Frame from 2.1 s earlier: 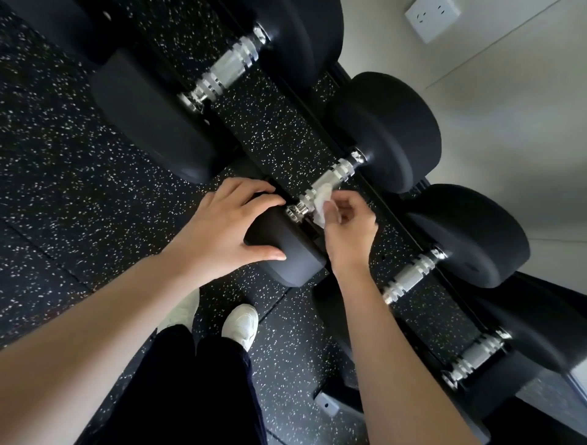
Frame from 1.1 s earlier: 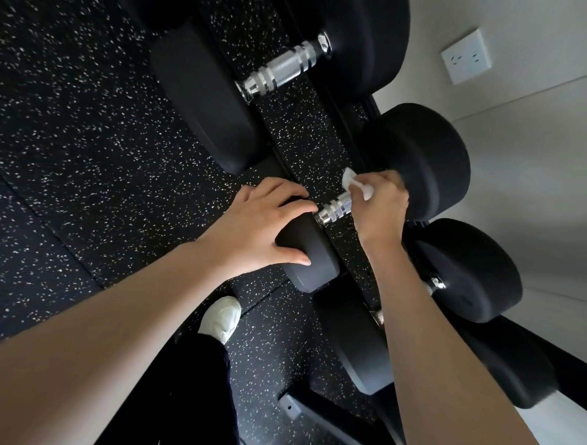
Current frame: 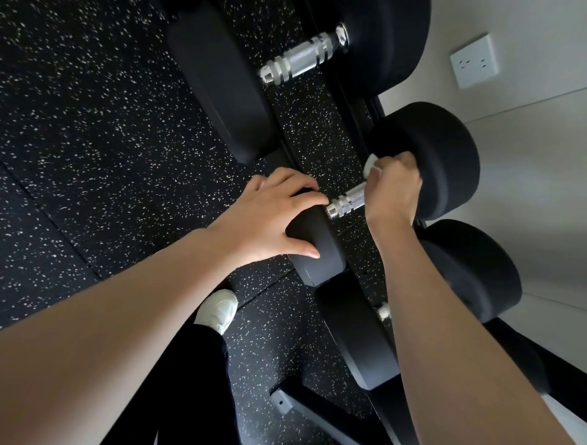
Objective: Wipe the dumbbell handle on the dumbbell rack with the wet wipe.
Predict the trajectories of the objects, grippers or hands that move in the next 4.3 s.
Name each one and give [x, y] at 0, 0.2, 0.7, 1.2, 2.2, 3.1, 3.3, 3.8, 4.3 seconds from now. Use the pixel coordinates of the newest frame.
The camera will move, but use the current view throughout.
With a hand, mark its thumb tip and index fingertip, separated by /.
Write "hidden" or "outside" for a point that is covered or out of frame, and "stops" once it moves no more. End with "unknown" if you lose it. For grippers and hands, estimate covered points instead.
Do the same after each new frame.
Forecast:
white wet wipe: [371, 165] [376, 163] [374, 171] [338, 202] [333, 71] [333, 40] [341, 31] [337, 55] [337, 59]
left hand: [320, 252]/[330, 198] [319, 252]/[330, 198] [319, 250]/[329, 198] [317, 251]/[328, 199] [226, 126]/[247, 54] [222, 101]/[244, 45] [222, 99]/[243, 45] [221, 97]/[243, 48] [226, 81]/[244, 47]
right hand: [383, 168]/[381, 167] [393, 170]/[389, 168] [376, 172]/[380, 167] [326, 196]/[325, 195] [336, 75]/[339, 65] [334, 54]/[339, 46] [339, 47]/[345, 36] [332, 50]/[325, 53] [332, 50]/[325, 58]

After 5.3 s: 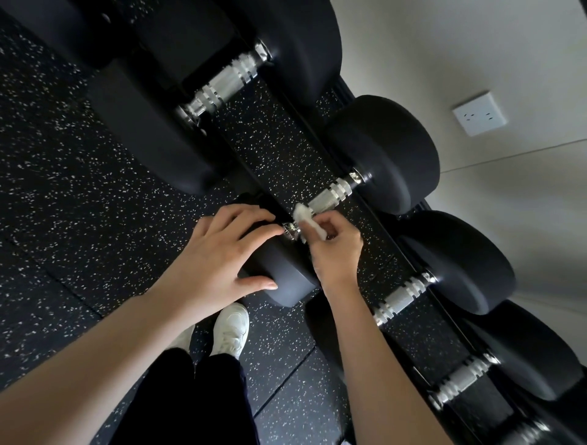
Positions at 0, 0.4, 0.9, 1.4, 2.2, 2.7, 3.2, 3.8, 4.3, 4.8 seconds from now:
white wet wipe: [307, 220] [330, 215] [329, 219] [311, 234] [342, 199] [341, 200] [310, 215] [326, 215] [318, 237] [302, 211]
right hand: [300, 220]/[306, 224] [329, 213]/[333, 212] [323, 220]/[327, 219] [302, 235]/[309, 232] [349, 200]/[338, 191] [341, 204]/[341, 193] [313, 231]/[313, 213] [326, 224]/[332, 207] [318, 248]/[321, 226] [303, 214]/[289, 207]

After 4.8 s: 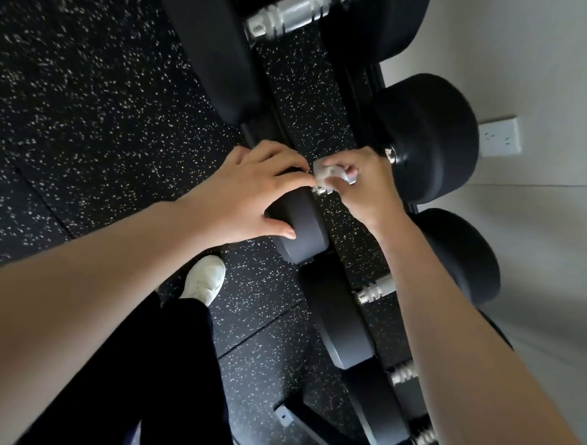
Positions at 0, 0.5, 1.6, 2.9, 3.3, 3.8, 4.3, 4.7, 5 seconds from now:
white wet wipe: [332, 173] [339, 166] [351, 160] outside [314, 9] [306, 22] [272, 43] [328, 22] [292, 46]
left hand: [291, 234]/[314, 181] [296, 231]/[317, 180] [297, 231]/[320, 179] [198, 40]/outside [194, 24]/outside [193, 32]/outside [193, 34]/outside [192, 36]/outside [192, 30]/outside
right hand: [331, 177]/[320, 166] [333, 161]/[331, 162] [361, 154]/[349, 161] [335, 7]/[346, 0] [315, 11]/[327, 1] [304, 29]/[316, 17] [267, 46]/[277, 43] [324, 22]/[334, 18] [288, 42]/[294, 41]

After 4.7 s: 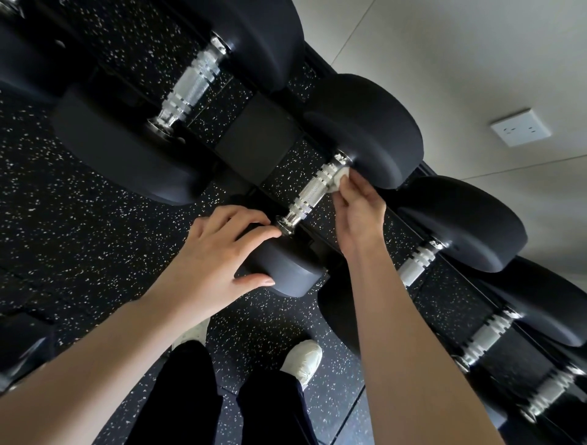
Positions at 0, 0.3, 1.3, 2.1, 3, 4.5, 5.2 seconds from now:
white wet wipe: [338, 178] [317, 207] [293, 218] [287, 214] [321, 164] [338, 186] [320, 205]
right hand: [336, 183]/[340, 171] [316, 210]/[315, 198] [290, 220]/[290, 212] [278, 212]/[281, 210] [312, 163]/[322, 157] [340, 183]/[346, 180] [315, 210]/[317, 200]

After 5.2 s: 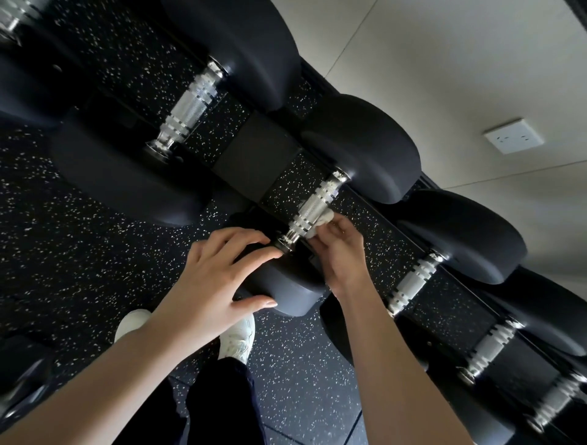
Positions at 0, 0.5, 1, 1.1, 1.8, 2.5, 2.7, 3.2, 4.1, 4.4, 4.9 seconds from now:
white wet wipe: [320, 221] [323, 217] [222, 149] [211, 138] [194, 103] [201, 129] [223, 90] [185, 143] [159, 136] [162, 130] [188, 69]
left hand: [273, 301]/[278, 253] [242, 260]/[240, 208] [132, 209]/[125, 147] [110, 197]/[101, 132] [93, 173]/[102, 121] [82, 164]/[103, 119] [87, 166]/[102, 118] [82, 164]/[100, 116] [89, 174]/[96, 116] [86, 170]/[94, 117] [94, 176]/[97, 119]
right hand: [315, 226]/[316, 216] [323, 223]/[325, 208] [225, 148]/[228, 134] [215, 136]/[221, 124] [193, 106]/[198, 98] [194, 129]/[208, 120] [215, 96]/[224, 87] [180, 141]/[187, 135] [147, 134]/[152, 129] [150, 128]/[161, 121] [181, 57]/[199, 60]

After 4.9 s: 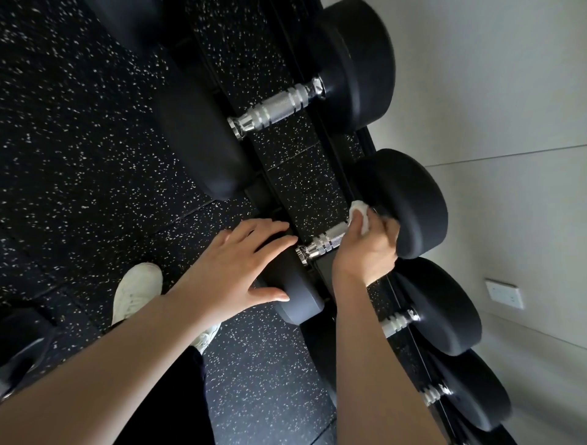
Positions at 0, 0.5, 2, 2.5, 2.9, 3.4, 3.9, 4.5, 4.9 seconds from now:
white wet wipe: [359, 215] [313, 240] [347, 244] [346, 245] [322, 259] [345, 230] [311, 125] [278, 104] [257, 117]
left hand: [286, 295]/[291, 238] [287, 294]/[291, 238] [291, 295]/[295, 238] [294, 296]/[296, 238] [293, 299]/[296, 236] [255, 258]/[262, 199] [208, 142]/[222, 79] [217, 134]/[218, 96] [214, 139]/[220, 95]
right hand: [362, 210]/[367, 210] [309, 231]/[315, 229] [344, 245]/[346, 236] [335, 247]/[339, 238] [317, 258]/[318, 252] [351, 232]/[352, 220] [318, 124]/[320, 120] [274, 108]/[282, 104] [250, 119]/[257, 116]

